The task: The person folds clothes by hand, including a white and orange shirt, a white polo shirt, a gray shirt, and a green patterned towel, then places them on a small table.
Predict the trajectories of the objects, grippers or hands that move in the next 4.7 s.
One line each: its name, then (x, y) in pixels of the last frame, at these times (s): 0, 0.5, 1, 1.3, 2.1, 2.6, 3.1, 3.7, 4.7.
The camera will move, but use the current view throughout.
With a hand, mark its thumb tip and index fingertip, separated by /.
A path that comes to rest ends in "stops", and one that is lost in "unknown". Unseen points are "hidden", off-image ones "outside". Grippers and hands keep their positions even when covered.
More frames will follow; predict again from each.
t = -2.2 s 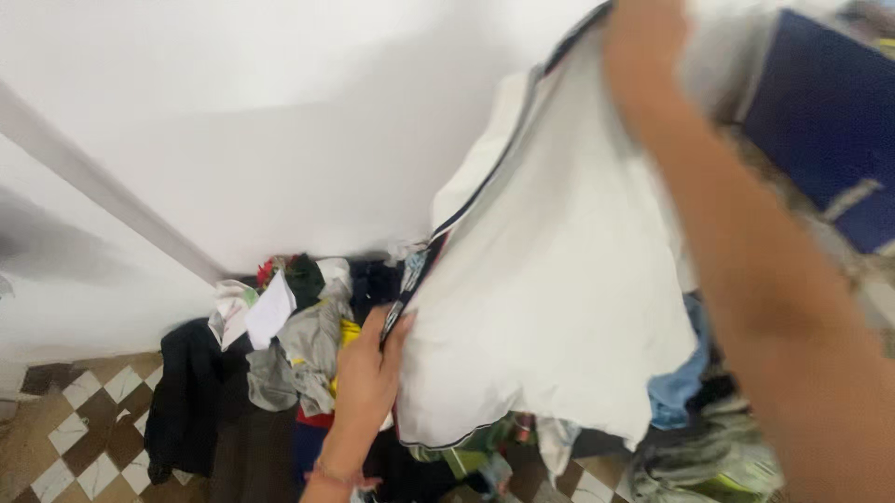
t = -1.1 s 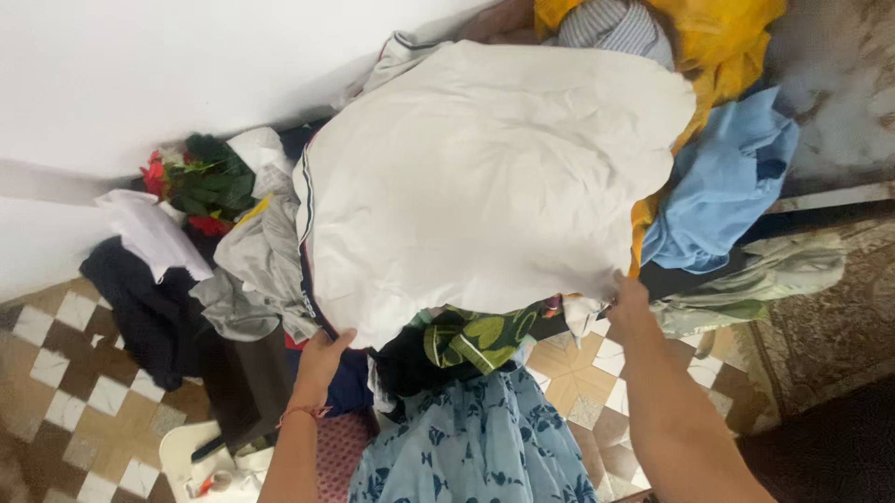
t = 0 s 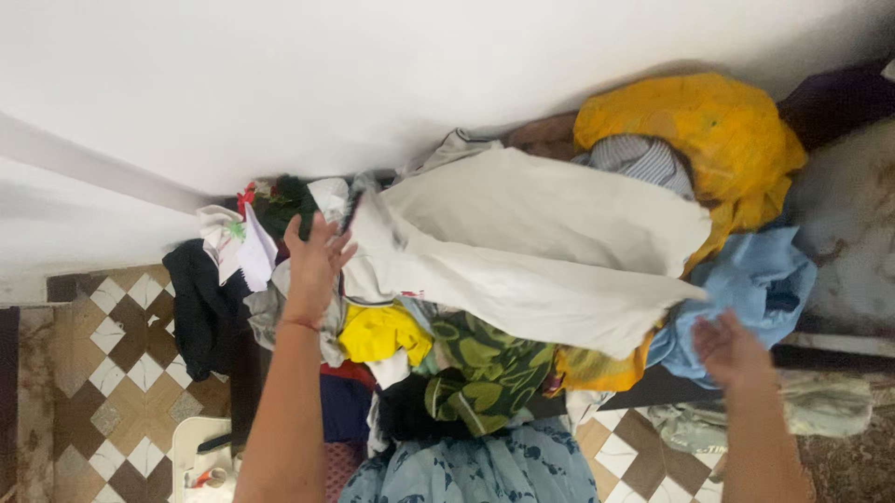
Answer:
white polo shirt with dark trim: (524, 245) (528, 239) (518, 237) (515, 238) (514, 229) (503, 219) (499, 259) (516, 230) (506, 217)
left hand: (321, 231)/(308, 226) (372, 297)/(346, 297) (370, 270)/(350, 270) (372, 264)/(355, 267) (377, 246)/(360, 247) (361, 205)/(356, 222) (326, 309)/(306, 330) (369, 238)/(358, 239) (379, 226)/(357, 207)
right hand: (722, 310)/(712, 312) (645, 324)/(651, 324) (624, 321)/(644, 322) (626, 312)/(639, 310) (653, 275)/(667, 252) (681, 266)/(684, 251) (698, 393)/(684, 373) (671, 293)/(677, 286) (474, 315)/(460, 277)

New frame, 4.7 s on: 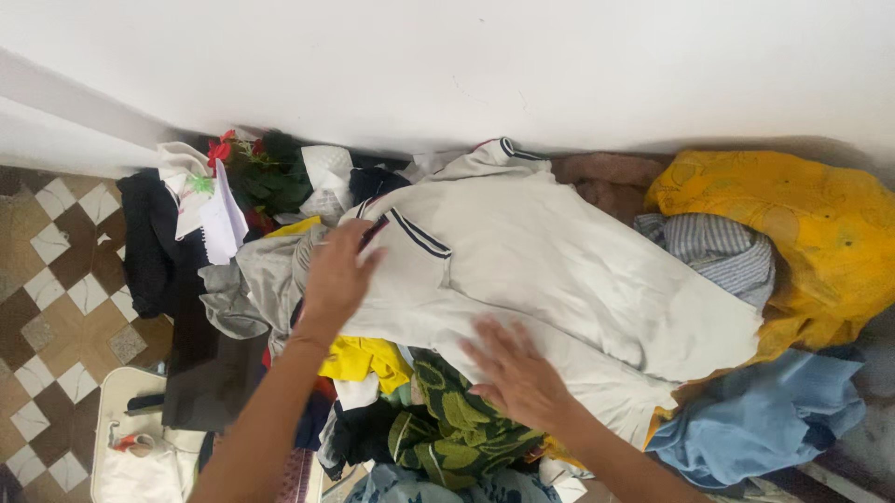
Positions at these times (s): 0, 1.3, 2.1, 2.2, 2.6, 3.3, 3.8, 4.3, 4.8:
white polo shirt with dark trim: (538, 279) (525, 297) (509, 321) (504, 316) (505, 315) (486, 310) (490, 311) (474, 291) (456, 287)
left hand: (383, 251)/(361, 221) (489, 163)/(506, 144) (333, 307)/(333, 283) (331, 281)/(333, 260) (394, 184)/(379, 189) (465, 264)/(437, 222) (592, 427)/(598, 361) (501, 308)/(471, 267) (518, 337)/(516, 288)
right hand: (472, 388)/(467, 338) (703, 348)/(739, 316) (658, 420)/(653, 401) (646, 421)/(641, 398) (632, 425)/(624, 404) (633, 384)/(660, 365) (645, 387)/(634, 369) (596, 339)/(619, 325) (527, 329)/(551, 288)

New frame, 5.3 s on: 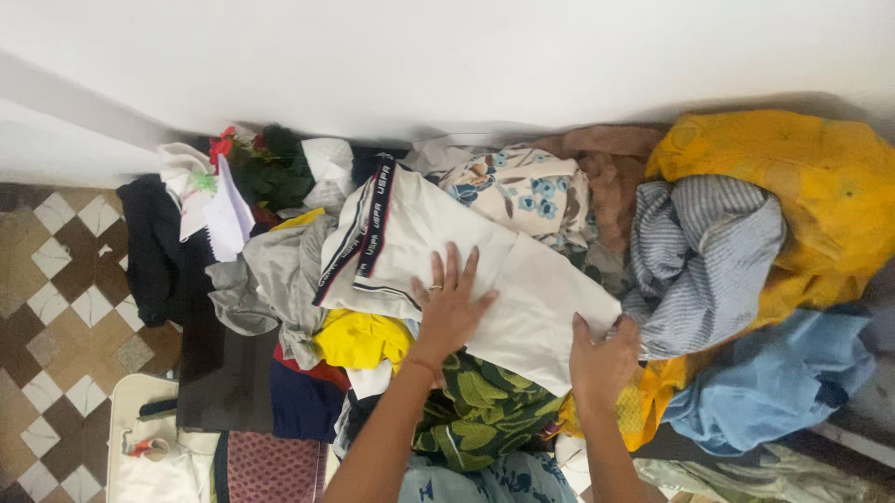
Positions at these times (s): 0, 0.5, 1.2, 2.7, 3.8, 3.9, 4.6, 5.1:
white polo shirt with dark trim: (461, 272) (396, 241) (377, 258) (529, 297) (530, 285) stops
left hand: (500, 297)/(479, 251) (363, 254)/(356, 215) (350, 246)/(369, 234) (491, 249)/(468, 216) (529, 255)/(501, 215) (530, 259)/(501, 218) (535, 262)/(504, 217) (498, 353)/(490, 310)
right hand: (573, 317)/(616, 317) (373, 295)/(387, 261) (376, 331)/(362, 294) (543, 277)/(566, 242) (567, 265)/(606, 240) (551, 267)/(591, 242) (538, 260)/(575, 237) (523, 361)/(526, 312)

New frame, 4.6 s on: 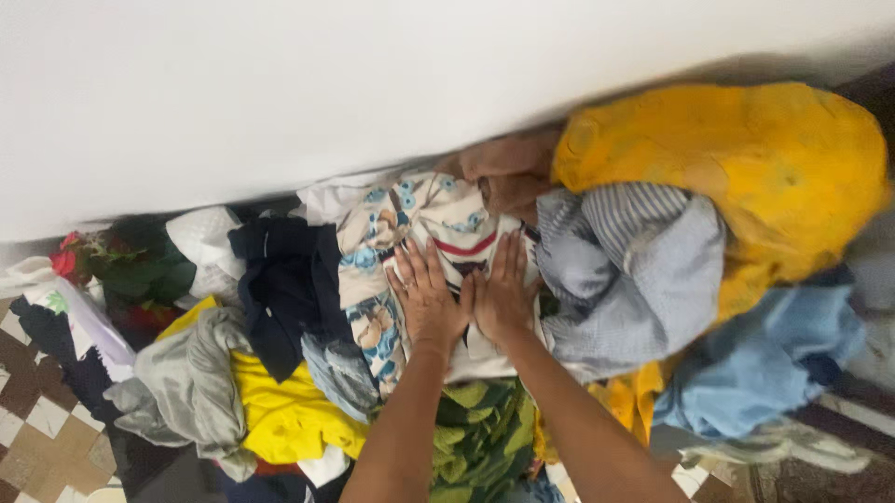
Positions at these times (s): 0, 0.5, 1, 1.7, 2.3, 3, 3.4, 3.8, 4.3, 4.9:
white polo shirt with dark trim: (473, 293) (473, 293) (480, 293) outside outside outside outside outside outside outside
left hand: (470, 278)/(424, 239) (449, 393)/(429, 350) (439, 415)/(449, 402) outside/(476, 491) outside outside outside outside outside outside
right hand: (475, 272)/(507, 236) (480, 391)/(466, 342) (516, 365)/(473, 328) outside outside outside outside outside outside/(258, 495) outside

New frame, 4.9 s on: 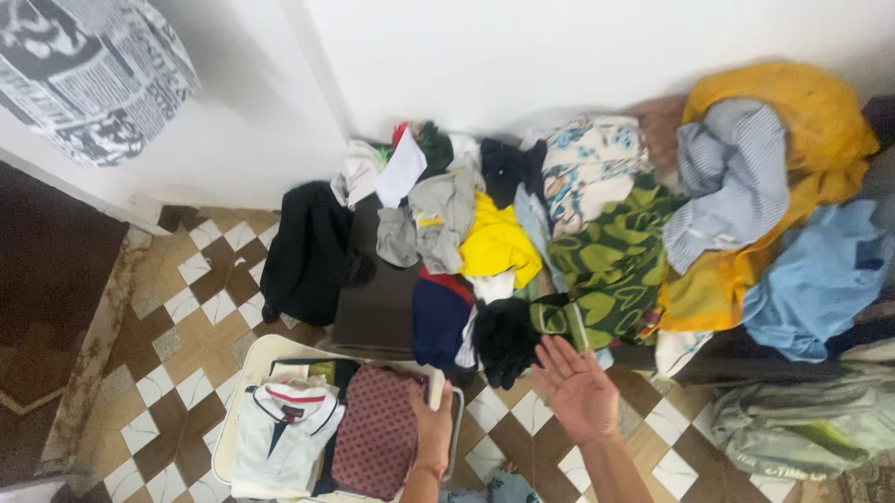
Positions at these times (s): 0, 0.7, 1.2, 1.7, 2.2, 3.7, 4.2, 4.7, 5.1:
gray T-shirt with blue print: (442, 217) (442, 217) (446, 204) (639, 74) outside (603, 257) (605, 244) (583, 155) (560, 190)
left hand: (447, 386)/(412, 389) (468, 275)/(448, 257) (460, 244)/(440, 244) (627, 53)/(615, 49) outside (526, 305)/(495, 282) (531, 255)/(531, 255) (561, 216)/(553, 189) (521, 258)/(524, 248)
right hand: (592, 351)/(556, 339) (690, 261)/(645, 251) (696, 192)/(655, 188) (679, 119)/(691, 67) outside (678, 290)/(709, 285) (681, 226)/(684, 234) (669, 195)/(666, 193) (632, 214)/(628, 212)

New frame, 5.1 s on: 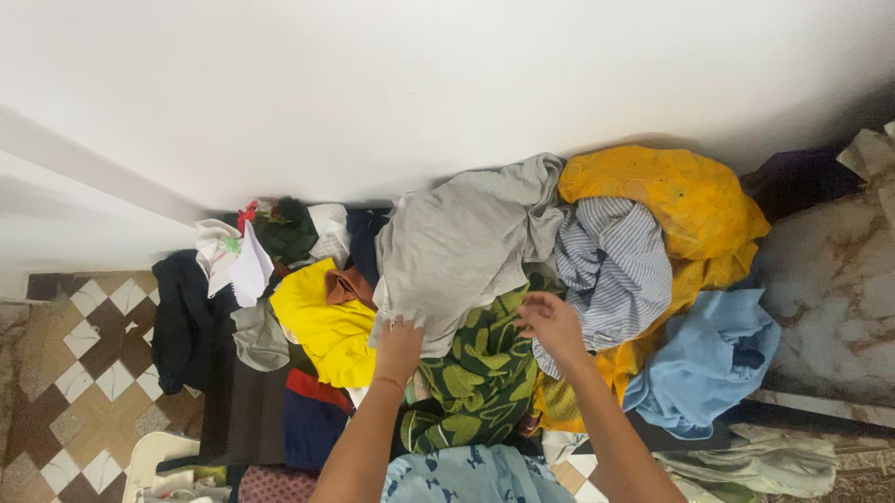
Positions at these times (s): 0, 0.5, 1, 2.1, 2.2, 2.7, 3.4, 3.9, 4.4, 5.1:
gray T-shirt with blue print: (459, 251) (460, 244) (498, 280) (489, 283) (485, 290) (514, 216) (460, 303) (554, 343) (648, 404) outside
left hand: (415, 338)/(419, 325) (428, 335)/(431, 331) (478, 239)/(469, 237) (587, 256)/(539, 196) (547, 276)/(488, 190) (409, 221)/(397, 209) (468, 206)/(479, 174) (407, 350)/(373, 303) (567, 470)/(538, 430) outside/(777, 458)
right hand: (523, 308)/(523, 298) (520, 317)/(520, 305) (486, 273)/(501, 237) (515, 244)/(519, 208) (534, 221)/(538, 207) (600, 101)/(549, 117) (556, 264)/(553, 253) (641, 254)/(594, 262) outside/(821, 414) outside

